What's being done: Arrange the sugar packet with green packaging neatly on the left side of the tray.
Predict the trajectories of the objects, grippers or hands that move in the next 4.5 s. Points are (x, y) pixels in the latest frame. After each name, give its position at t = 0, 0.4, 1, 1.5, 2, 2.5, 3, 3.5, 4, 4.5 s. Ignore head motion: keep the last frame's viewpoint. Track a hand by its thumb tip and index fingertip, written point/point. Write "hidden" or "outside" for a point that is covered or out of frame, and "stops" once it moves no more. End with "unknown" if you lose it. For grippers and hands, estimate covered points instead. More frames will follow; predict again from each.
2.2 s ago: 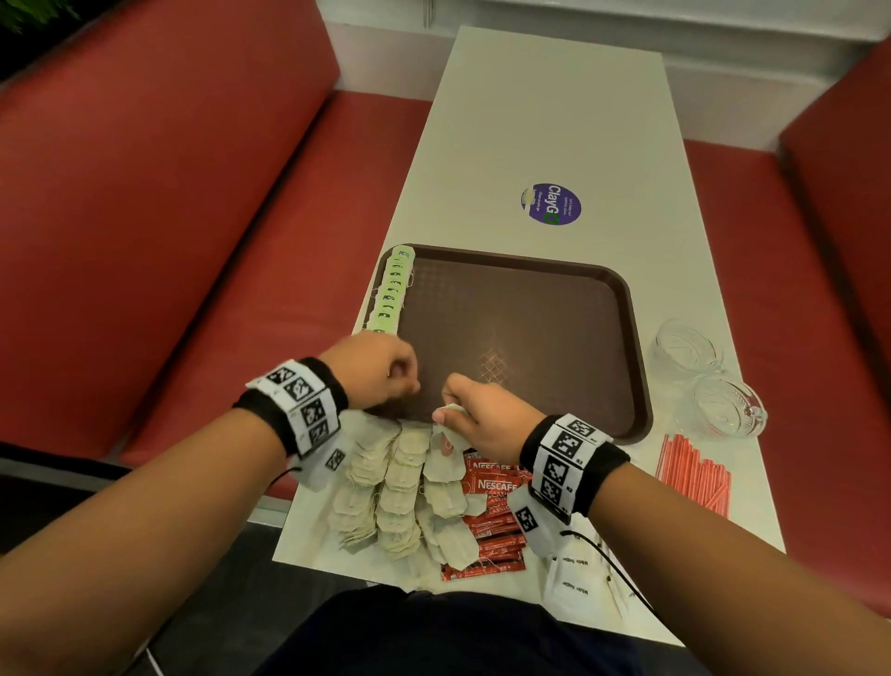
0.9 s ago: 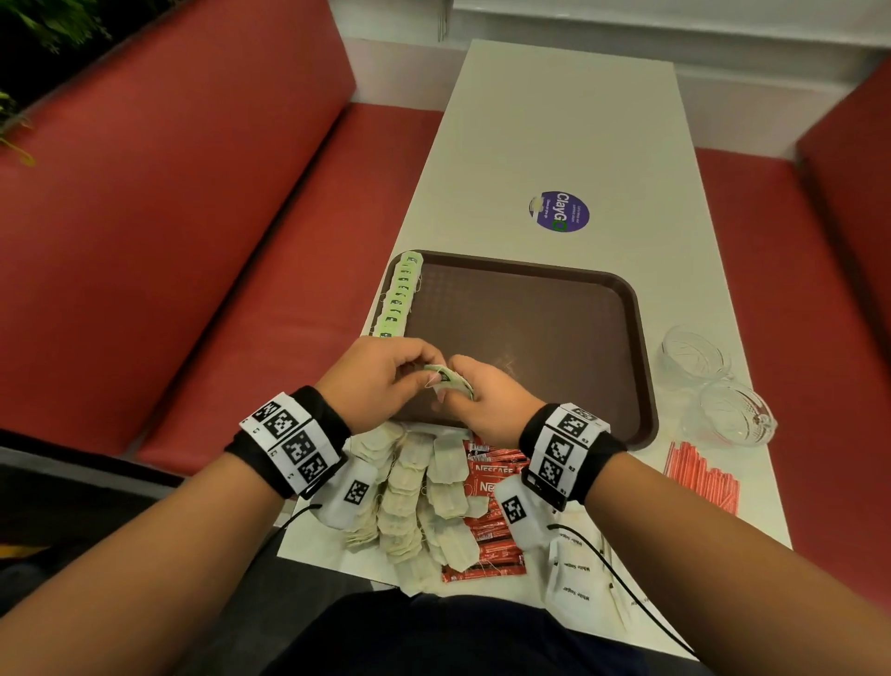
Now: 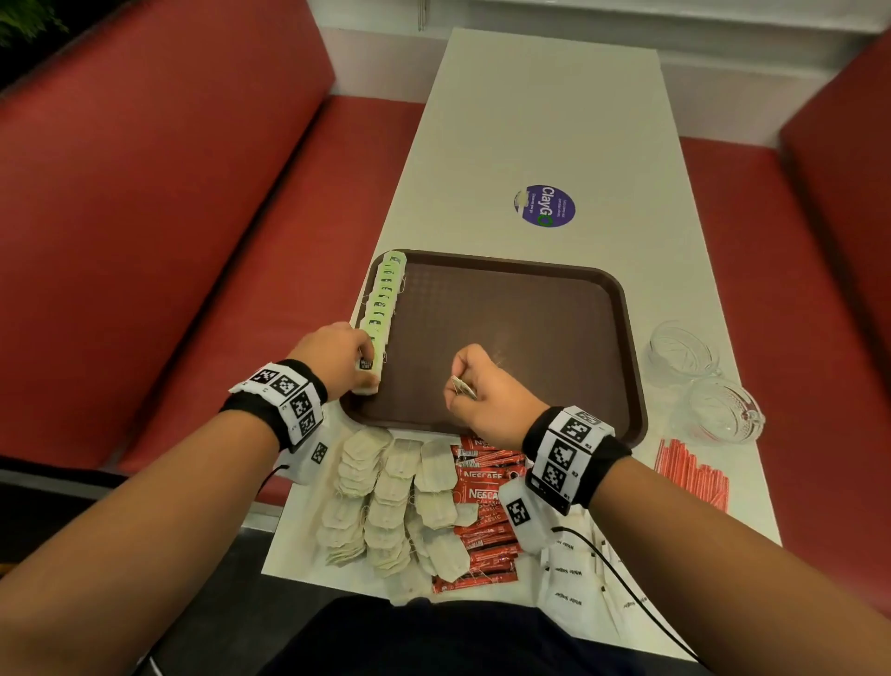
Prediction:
green-tagged sachet: (462, 386) (447, 389) (362, 378) stops
green-tagged sachet: hidden hidden hidden hidden hidden hidden hidden (411, 453) (436, 389) (408, 332)
green-tagged sachet: hidden hidden hidden hidden hidden (438, 447) (453, 406) (471, 384) (467, 385) (470, 366)
green-tagged sachet: hidden hidden (432, 469) (434, 466) (430, 462) (462, 417) (461, 412) (474, 390) (470, 390) (472, 372)
left hand: (375, 380)/(369, 359) (413, 375)/(407, 367) (360, 362)/(357, 365) (374, 378)/(369, 363) (403, 451)/(404, 438) (436, 440)/(439, 438) (441, 407)/(446, 403) (403, 461)/(405, 453) (439, 373)/(444, 377) (405, 337)/(400, 335)
right hand: (453, 396)/(456, 381) (435, 394)/(439, 395) (434, 486)/(424, 452) (445, 474)/(436, 469) (452, 433)/(462, 441) (438, 462)/(442, 411) (436, 413)/(446, 416) (444, 389)/(466, 405) (440, 398)/(456, 402) (451, 375)/(452, 361)

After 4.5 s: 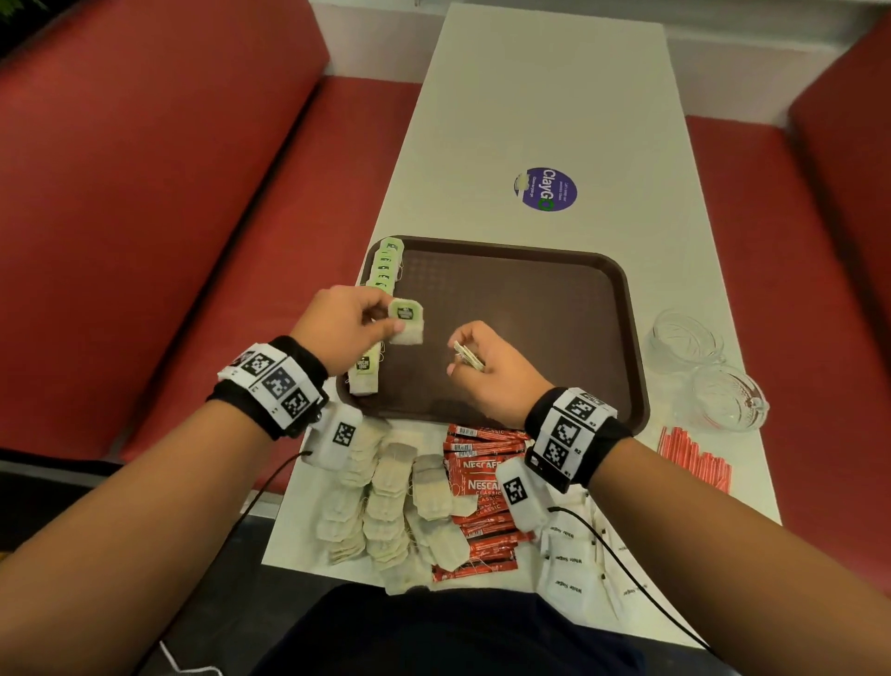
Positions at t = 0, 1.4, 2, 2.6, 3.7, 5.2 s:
green-tagged sachet: (405, 321) (374, 363) (367, 371) (358, 382) hidden hidden
green-tagged sachet: (469, 355) (464, 351) (447, 363) (400, 364) (372, 380) (365, 382)
green-tagged sachet: hidden hidden hidden (436, 362) (452, 374) (418, 254)
green-tagged sachet: (471, 361) (464, 354) (449, 368) (440, 367) (459, 372) (494, 391)
left hand: (402, 327)/(397, 324) (388, 371)/(355, 361) (416, 360)/(407, 355) (390, 349)/(396, 345) (393, 366)/(370, 363) (420, 266)/(411, 266)
right hand: (450, 364)/(451, 350) (457, 368)/(452, 368) (420, 374)/(428, 388) (410, 369)/(421, 382) (437, 378)/(441, 377) (475, 401)/(469, 406)

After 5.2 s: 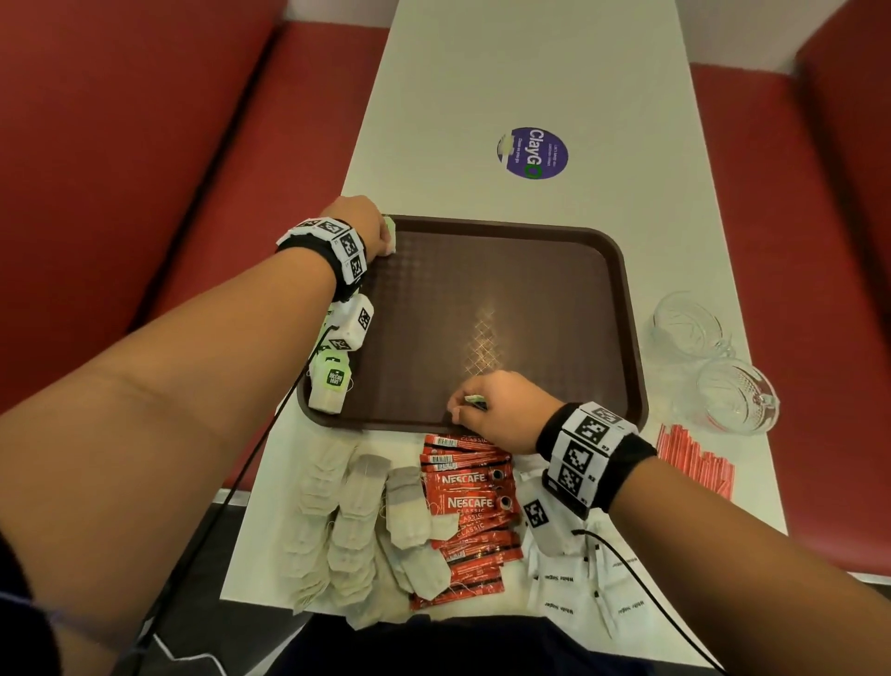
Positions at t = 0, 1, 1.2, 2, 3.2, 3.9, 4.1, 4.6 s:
green-tagged sachet: (475, 400) (440, 322) (383, 263) (388, 241) (364, 253) (364, 253) (364, 253) hidden
green-tagged sachet: hidden hidden hidden hidden (361, 495) (378, 403) (388, 367) (369, 249)
green-tagged sachet: hidden hidden hidden hidden (400, 501) (424, 397) (431, 373) (452, 349)
left hand: (390, 249)/(380, 249) (428, 303)/(430, 302) (382, 254)/(387, 252) (396, 247)/(370, 243) (365, 492)/(368, 480) (375, 372)/(380, 379) (398, 381)/(395, 360) (370, 254)/(353, 236)
right hand: (455, 408)/(448, 412) (440, 359)/(446, 345) (456, 396)/(455, 381) (467, 424)/(466, 431) (400, 514)/(402, 506) (384, 405)/(396, 395) (391, 376)/(406, 377) (444, 353)/(452, 355)

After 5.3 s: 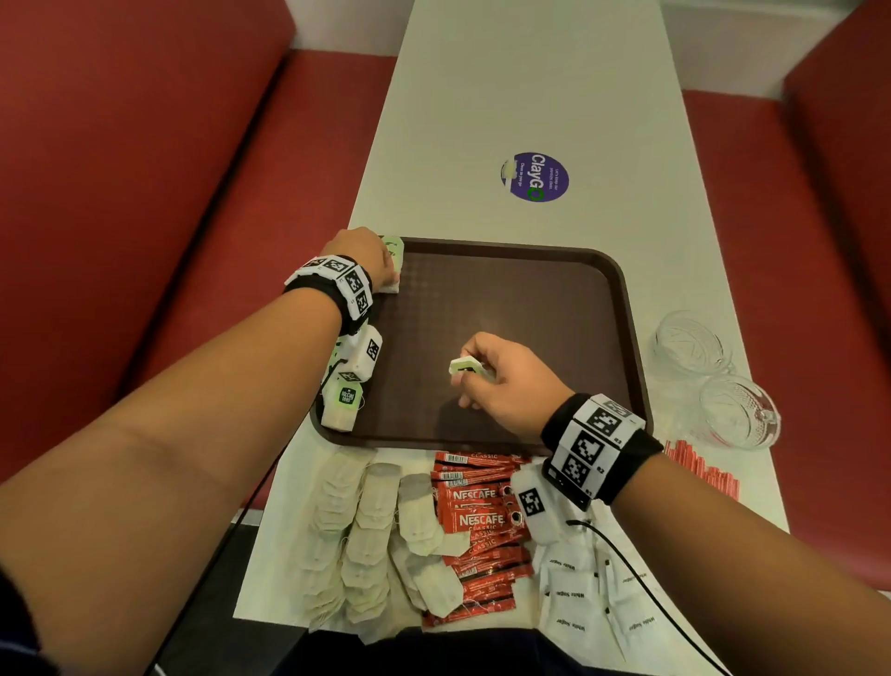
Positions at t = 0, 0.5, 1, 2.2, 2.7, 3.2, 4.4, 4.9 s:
green-tagged sachet: (466, 367) (465, 352) (446, 343) (388, 284) (383, 285) (383, 285) (383, 285) hidden
green-tagged sachet: hidden hidden hidden hidden hidden (378, 491) (376, 310) (386, 292)
green-tagged sachet: hidden hidden hidden hidden hidden (410, 504) (457, 367) (463, 369)
left hand: (394, 270)/(384, 276) (464, 343)/(457, 333) (439, 339)/(446, 328) (413, 271)/(385, 264) (383, 486)/(387, 474) (381, 487)/(387, 472) (372, 290)/(377, 288) (393, 273)/(370, 261)
right hand: (457, 373)/(460, 373) (449, 345)/(459, 347) (439, 356)/(449, 350) (463, 448)/(463, 440) (415, 529)/(415, 516) (409, 506)/(406, 502) (447, 374)/(454, 367) (452, 373)/(460, 378)

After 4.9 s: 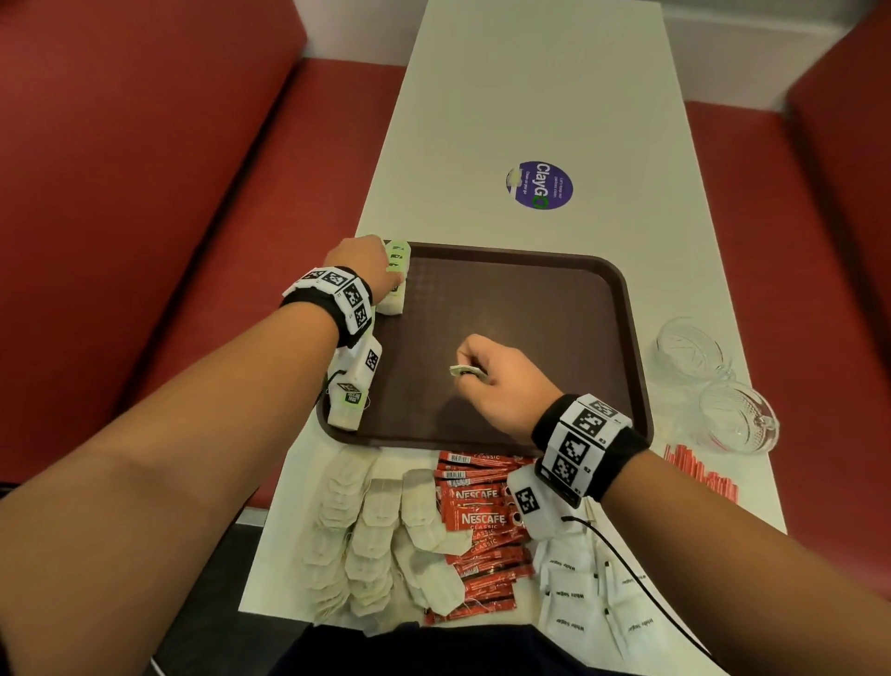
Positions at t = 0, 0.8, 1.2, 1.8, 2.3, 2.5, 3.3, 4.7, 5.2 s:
green-tagged sachet: (468, 371) (465, 349) (438, 330) (391, 303) (389, 309) (389, 309) (389, 309) hidden hidden
green-tagged sachet: hidden hidden hidden hidden hidden (385, 478) (377, 478) (389, 313) hidden
green-tagged sachet: hidden hidden hidden hidden hidden (418, 494) (405, 493) (454, 376) (444, 375)
left hand: (400, 276)/(378, 265) (456, 354)/(452, 345) (426, 310)/(426, 310) (390, 276)/(383, 272) (420, 288)/(394, 282) (420, 350)/(410, 352) (385, 472)/(388, 466) (398, 307)/(394, 290) (448, 320)/(441, 322)
right hand: (457, 375)/(465, 379) (445, 350)/(457, 354) (434, 367)/(446, 352) (473, 442)/(467, 444) (464, 450)/(462, 438) (439, 470)/(433, 453) (416, 488)/(429, 490) (447, 380)/(454, 382) (437, 365)/(445, 366)

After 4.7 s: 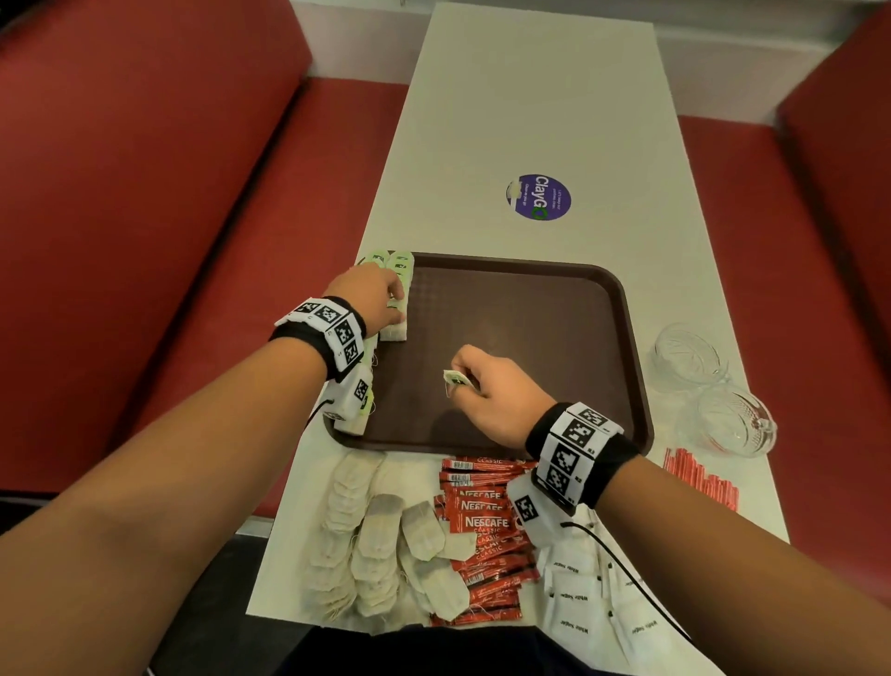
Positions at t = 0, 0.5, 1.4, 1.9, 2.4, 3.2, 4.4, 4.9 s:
green-tagged sachet: (458, 379) (449, 378) (394, 329) (390, 339) (390, 339) (390, 339) hidden hidden
green-tagged sachet: hidden hidden hidden hidden (393, 485) (390, 464) (384, 351) (392, 348)
green-tagged sachet: (422, 528) (422, 528) (422, 528) (422, 528) (422, 528) (419, 478) (430, 474) (433, 450)
left hand: (403, 315)/(399, 298) (452, 326)/(445, 328) (391, 306)/(388, 309) (408, 326)/(393, 308) (399, 485)/(397, 471) (384, 446)/(388, 451) (380, 337)/(385, 329) (410, 332)/(387, 317)
right hand: (451, 384)/(458, 386) (441, 370)/(449, 371) (457, 444)/(461, 447) (458, 449)/(462, 454) (424, 536)/(415, 520) (419, 456)/(432, 462) (428, 488)/(467, 468) (445, 448)/(454, 443)

